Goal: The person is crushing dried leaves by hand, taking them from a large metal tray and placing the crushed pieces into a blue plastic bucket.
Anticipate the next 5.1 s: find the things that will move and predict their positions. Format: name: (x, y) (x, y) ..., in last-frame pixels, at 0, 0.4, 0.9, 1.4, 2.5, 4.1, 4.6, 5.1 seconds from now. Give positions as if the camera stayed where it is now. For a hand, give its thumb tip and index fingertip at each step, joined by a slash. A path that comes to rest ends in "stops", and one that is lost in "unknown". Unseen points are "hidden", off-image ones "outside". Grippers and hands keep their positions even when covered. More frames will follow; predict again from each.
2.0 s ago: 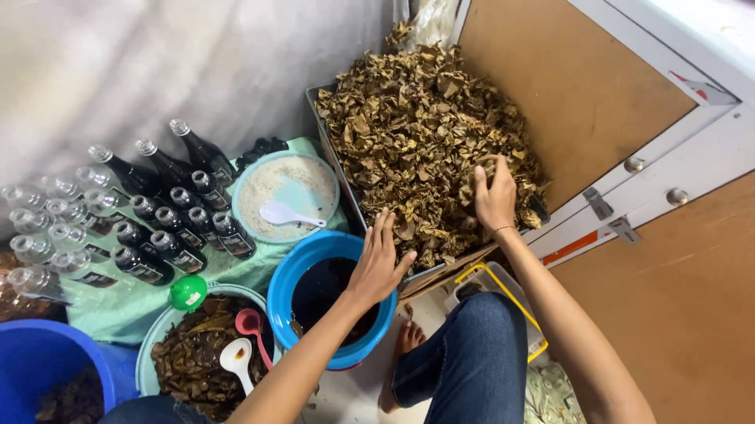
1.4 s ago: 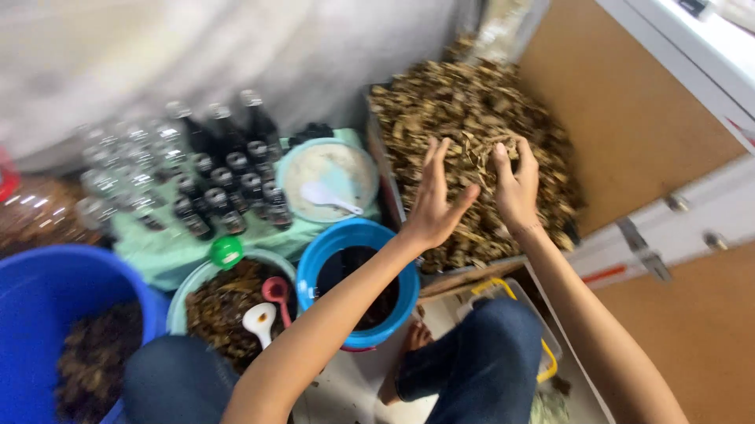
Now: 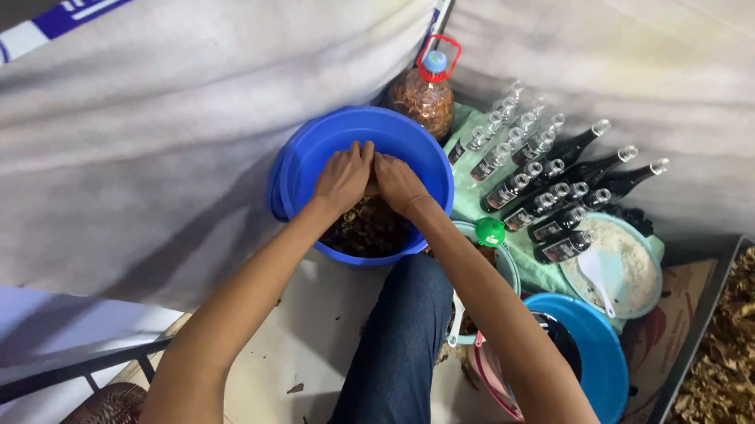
handful of dried leaves: (370, 177) (379, 182) (378, 171) (379, 150) (377, 157) hidden hidden hidden
left hand: (365, 174)/(366, 141) (367, 176)/(379, 153) (363, 168)/(366, 149) (368, 160)/(364, 139) (367, 155)/(354, 171) unknown
right hand: (379, 170)/(374, 164) (388, 180)/(393, 186) (391, 163)/(386, 162) (393, 160)/(383, 139) (391, 161)/(393, 159) (360, 193)/(374, 175) (434, 224)/(442, 216) outside

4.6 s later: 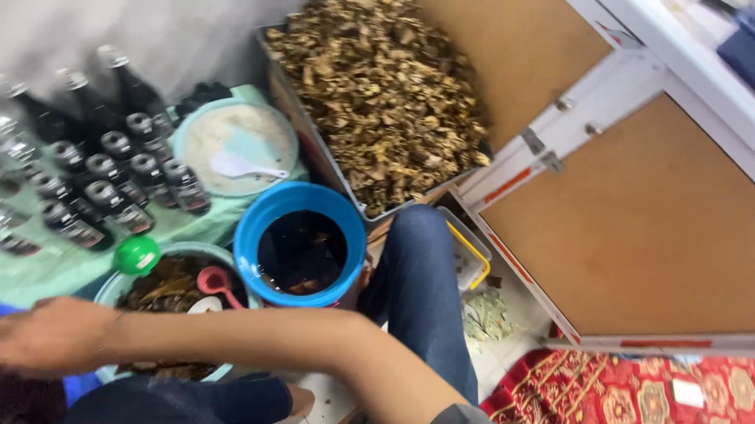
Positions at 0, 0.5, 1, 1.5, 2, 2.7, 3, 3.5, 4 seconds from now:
handful of dried leaves: hidden hidden hidden hidden (411, 127) (415, 122) (420, 110) stops
right hand: (22, 367)/(12, 354) (359, 144)/(364, 124) (442, 135)/(451, 113) (427, 150)/(439, 113) (422, 137)/(422, 114) (429, 126)/(419, 118) (435, 109)/(426, 104) (431, 112)/(422, 105) (428, 120)/(424, 98)

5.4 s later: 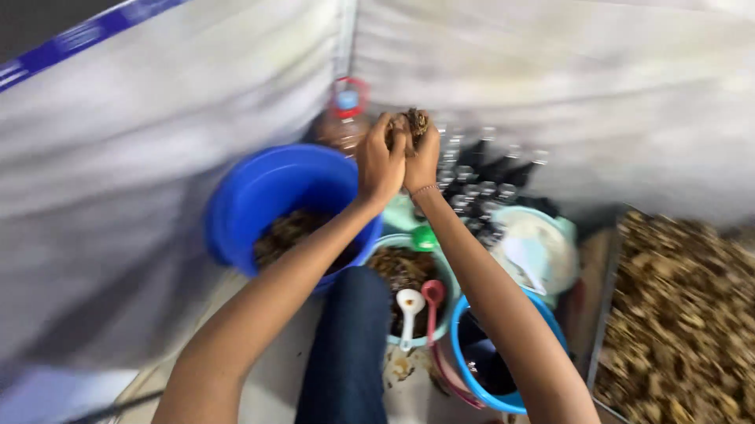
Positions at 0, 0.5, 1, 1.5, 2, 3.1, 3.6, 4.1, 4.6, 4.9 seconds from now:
handful of dried leaves: (407, 127) (316, 162) (306, 169) (301, 182) (310, 189) hidden hidden hidden hidden hidden
left hand: (400, 131)/(395, 121) (303, 146)/(303, 179) (300, 153)/(289, 179) (294, 175)/(288, 186) (298, 180)/(294, 184) (275, 169)/(274, 172) (285, 208)/(264, 183) (492, 248)/(512, 235) (732, 346)/(729, 303) (712, 343)/(736, 318)
right hand: (398, 122)/(400, 131) (313, 162)/(313, 172) (304, 174)/(312, 175) (318, 189)/(321, 190) (324, 175)/(317, 166) (325, 194)/(310, 154) (387, 223)/(383, 194) (643, 285)/(661, 272) outside outside

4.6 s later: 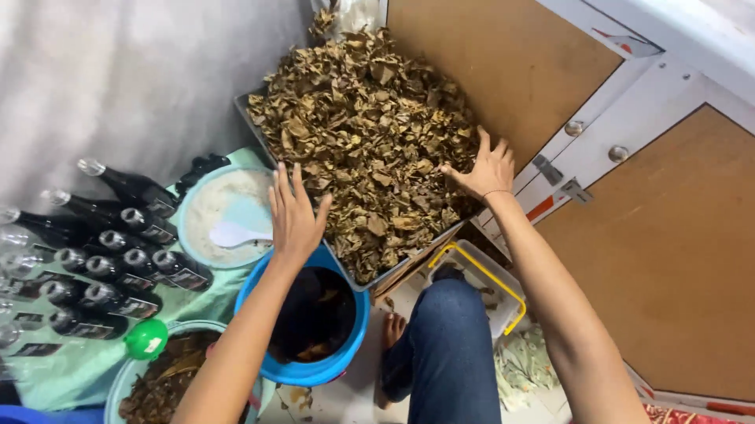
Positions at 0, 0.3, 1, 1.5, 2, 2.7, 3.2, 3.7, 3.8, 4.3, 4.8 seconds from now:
handful of dried leaves: hidden hidden hidden (387, 164) (390, 170) (398, 165) (400, 146) (241, 158) (98, 207) outside outside
left hand: (330, 192)/(297, 166) (341, 181)/(327, 151) (369, 162)/(365, 156) (381, 193)/(382, 153) (382, 179)/(379, 161) (382, 173)/(393, 149) (384, 154)/(400, 146) (244, 173)/(226, 139) (108, 216)/(69, 188) outside outside
right hand: (445, 170)/(481, 129) (438, 160)/(456, 128) (429, 135)/(434, 125) (385, 180)/(390, 159) (403, 175)/(399, 162) (415, 165)/(406, 155) (413, 150)/(406, 140) (252, 151)/(251, 148) (99, 195)/(108, 195) outside outside

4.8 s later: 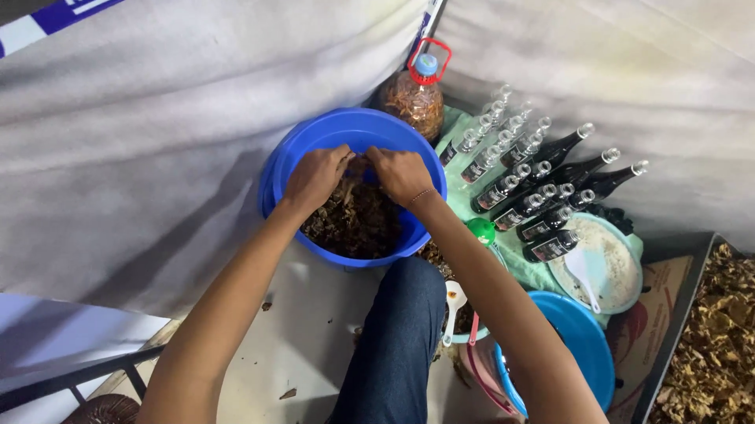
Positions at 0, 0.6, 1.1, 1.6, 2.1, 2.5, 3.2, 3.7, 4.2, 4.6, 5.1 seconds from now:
handful of dried leaves: (357, 164) (363, 164) (364, 171) (372, 170) (371, 171) (363, 178) (360, 174) (361, 177) hidden hidden hidden
left hand: (347, 155)/(348, 155) (341, 172)/(355, 141) (353, 174)/(349, 157) (352, 177)/(356, 157) (350, 177)/(347, 157) (343, 181)/(344, 187) (339, 177)/(335, 176) (352, 180)/(329, 151) (398, 182)/(388, 201) (577, 233)/(577, 247) outside
right hand: (380, 163)/(375, 158) (365, 181)/(374, 138) (388, 171)/(380, 162) (387, 184)/(385, 151) (377, 179)/(388, 174) (392, 186)/(386, 174) (389, 176)/(381, 163) (371, 177)/(385, 154) (418, 210)/(418, 200) (589, 282)/(610, 250) outside

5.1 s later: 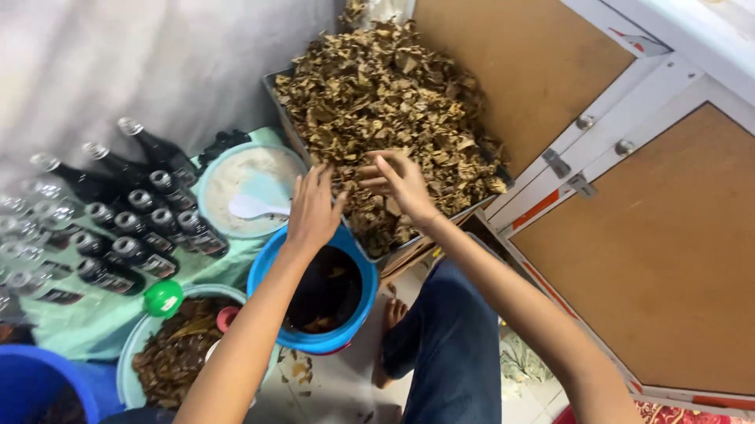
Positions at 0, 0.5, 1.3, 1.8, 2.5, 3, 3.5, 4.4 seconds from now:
handful of dried leaves: hidden hidden (422, 132) (431, 119) (403, 98) (220, 187) outside outside
left hand: (348, 190)/(338, 161) (410, 149)/(396, 129) (396, 156)/(402, 143) (399, 142)/(408, 124) (383, 136)/(377, 100) (206, 220)/(195, 194) outside outside
right hand: (381, 156)/(367, 156) (436, 146)/(456, 91) (443, 128)/(439, 119) (445, 115)/(446, 100) (420, 99)/(421, 83) (235, 191)/(222, 161) outside outside

